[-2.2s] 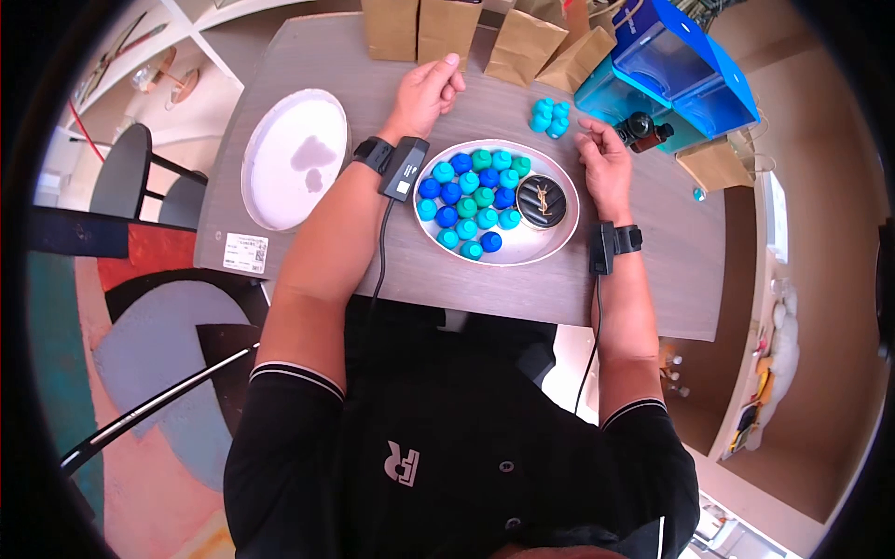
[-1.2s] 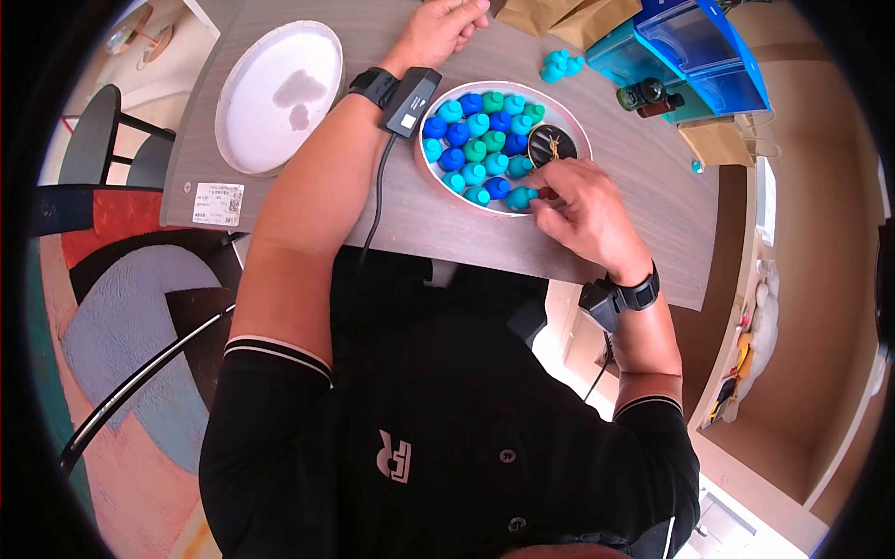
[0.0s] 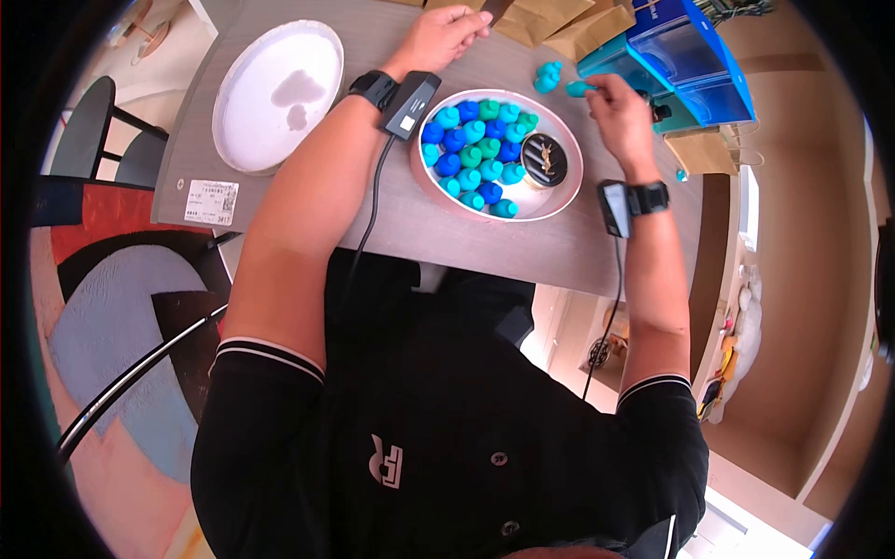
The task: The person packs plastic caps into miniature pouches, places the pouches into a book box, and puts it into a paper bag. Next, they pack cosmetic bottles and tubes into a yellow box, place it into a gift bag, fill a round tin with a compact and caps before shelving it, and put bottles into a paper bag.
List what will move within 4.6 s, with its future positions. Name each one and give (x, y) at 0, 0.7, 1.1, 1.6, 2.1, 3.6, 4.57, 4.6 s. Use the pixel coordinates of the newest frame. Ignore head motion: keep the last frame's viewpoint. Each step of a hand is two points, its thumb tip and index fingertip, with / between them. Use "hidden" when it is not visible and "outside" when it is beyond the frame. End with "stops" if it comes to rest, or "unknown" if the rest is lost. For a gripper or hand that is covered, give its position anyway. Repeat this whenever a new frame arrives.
teal plastic cap: (579, 89) (528, 202) stops
teal plastic cap: (545, 84) (545, 84) (545, 84) (548, 89) (552, 198) (513, 193) stops
teal plastic cap: (550, 70) (550, 70) (550, 70) (550, 70) (550, 70) (550, 70) (548, 196) (548, 196)
right hand: (589, 94)/(589, 85) (546, 206)/(538, 193) (576, 154)/(568, 142) (562, 92)/(560, 77) (568, 201)/(568, 184) (571, 80)/(570, 62) (566, 199)/(567, 191) (566, 199)/(566, 191)

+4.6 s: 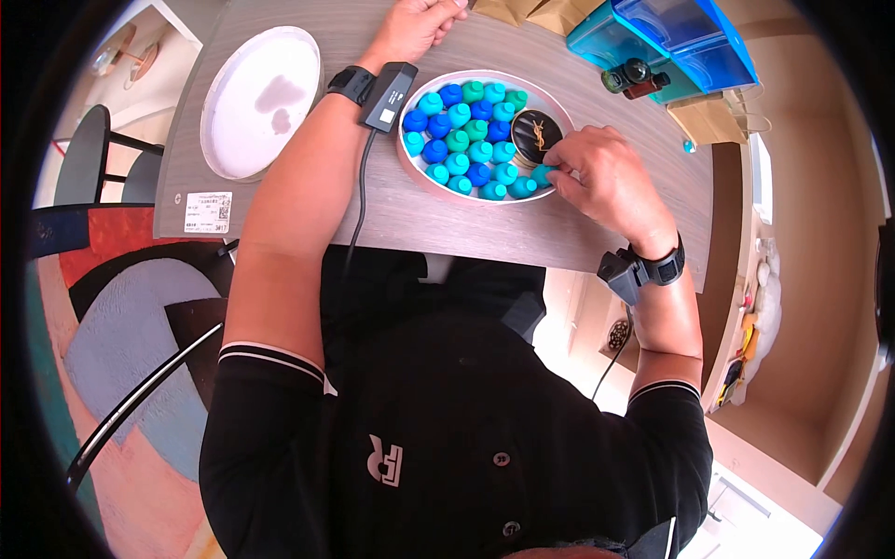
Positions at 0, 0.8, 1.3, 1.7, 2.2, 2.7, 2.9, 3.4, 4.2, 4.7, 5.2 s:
round floral tin lid: (260, 103) (260, 103) (265, 97) (230, 102) (439, 127) (523, 138) (511, 132) (496, 137) stops
left hand: (459, 2)/(457, 19) outside/(452, 11) (285, 150)/(267, 131) (235, 166)/(222, 156) (277, 71)/(354, 33) (335, 50)/(345, 44) (261, 94)/(291, 83) (239, 184)/(296, 128) (331, 252)/(425, 218) (233, 189)/(310, 158) (265, 171)/(300, 147)
right hand: (560, 176)/(559, 167) (590, 183)/(594, 165) (604, 200)/(601, 189) (601, 207)/(599, 196) (632, 207)/(632, 177) (614, 138)/(597, 128) (600, 128)/(585, 122) (674, 200)/(647, 174) (685, 400)/(644, 305) (685, 334)/(648, 283) (542, 350)/(548, 343)

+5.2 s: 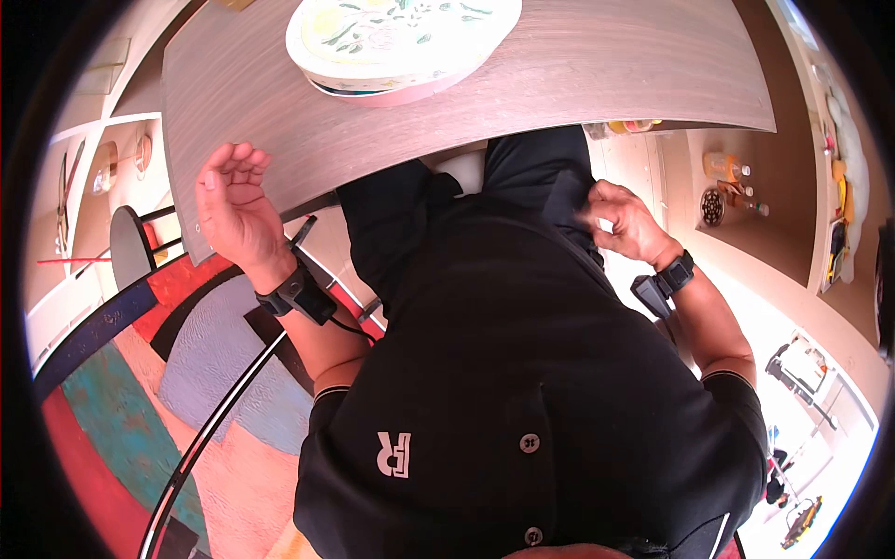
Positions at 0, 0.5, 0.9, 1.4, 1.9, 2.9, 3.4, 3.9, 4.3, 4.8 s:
round pink tin: (400, 45) (400, 45) (400, 45) (400, 45) (384, 42) (392, 39) (392, 64) (420, 62) (427, 53) outside
round floral tin lid: (403, 28) (403, 28) (403, 28) (402, 15) (387, 28) (397, 35) (398, 58) (436, 49) (446, 46) outside
left hand: (206, 180)/(227, 146) (212, 168)/(230, 142) (220, 150)/(234, 127) (281, 58)/(284, 39) (302, 61)/(296, 28) (327, 76)/(306, 36) (310, 72)/(293, 51) (331, 29)/outside outside outside
right hand: (598, 233)/(601, 224) (596, 199)/(605, 190) (589, 133)/(609, 134) outside outside (442, 0)/outside (439, 16)/(470, 7) (465, 13)/(478, 21) outside outside

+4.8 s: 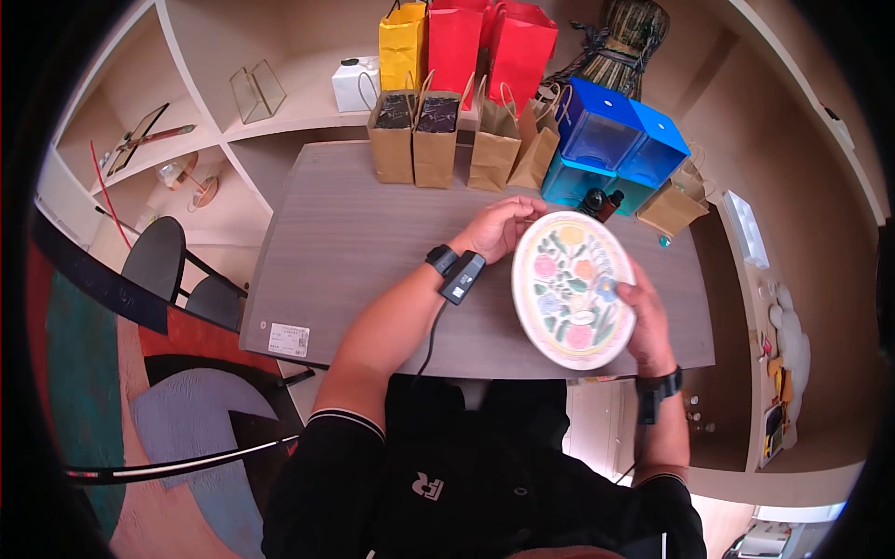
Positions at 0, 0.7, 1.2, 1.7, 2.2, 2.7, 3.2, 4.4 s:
round pink tin: (571, 292) outside outside hidden hidden hidden hidden hidden
round floral tin lid: (575, 289) outside outside hidden hidden hidden hidden hidden
open brown paper bag: (494, 147) (494, 147) (494, 147) (494, 147) (494, 147) (494, 147) (494, 147) (510, 161)
left hand: (527, 209)/(542, 209) (536, 236)/(542, 234) (536, 232)/(541, 233) (536, 228)/(541, 229) (533, 223)/(539, 227) (535, 231)/(541, 229) (530, 221)/(539, 221) (496, 188)/(500, 195)
right hand: (624, 283)/(615, 250) outside outside (518, 10)/(524, 17) (519, 19)/(521, 26) (523, 24)/(529, 25) (617, 44)/(615, 38) (543, 179)/(545, 174)

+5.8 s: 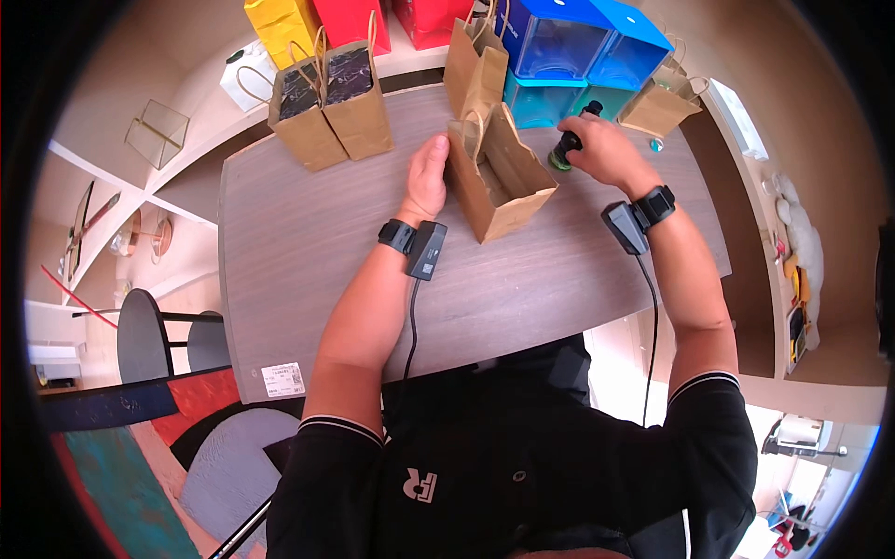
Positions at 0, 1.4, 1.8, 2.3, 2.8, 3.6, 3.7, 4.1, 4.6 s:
dark green bottle: (565, 151) (505, 174) (521, 165) hidden hidden (519, 196) stops
amber bottle with black cap: (592, 110) (592, 110) (592, 110) (592, 110) (592, 110) (601, 130) (611, 142) (522, 168) (514, 168)
left hand: (437, 138)/(461, 140) (453, 139)/(466, 145) stops
right hand: (576, 153)/(566, 131) (520, 191)/(477, 161) (519, 169)/(513, 140) (525, 178)/(519, 174) (547, 123)/(540, 121) (617, 128)/(619, 116) (638, 145)/(636, 125) (550, 164)/(538, 147) (516, 163)/(513, 159)

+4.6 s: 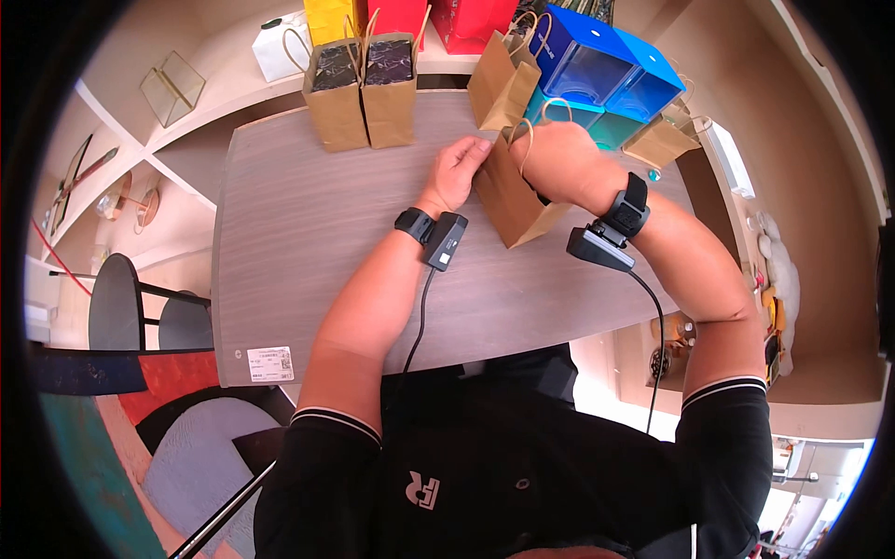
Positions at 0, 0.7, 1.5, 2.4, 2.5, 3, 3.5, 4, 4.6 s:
open brown paper bag: (517, 193) (528, 187) (467, 135) (443, 87) stops
left hand: (483, 144)/(492, 153) (483, 143)/(493, 152) (432, 127)/(437, 127) (448, 128)/(453, 129) (445, 127)/(449, 126) (440, 125)/(431, 118) (443, 127)/(440, 123) (457, 135)/(459, 154) (475, 171)/(456, 193)
right hand: (542, 170)/(538, 167) (600, 220)/(606, 196) (474, 181)/(485, 160) (450, 128)/(461, 116) (453, 129)/(460, 118) (452, 128)/(459, 125) (477, 142)/(473, 138) (551, 176)/(551, 190) (533, 170)/(539, 185)

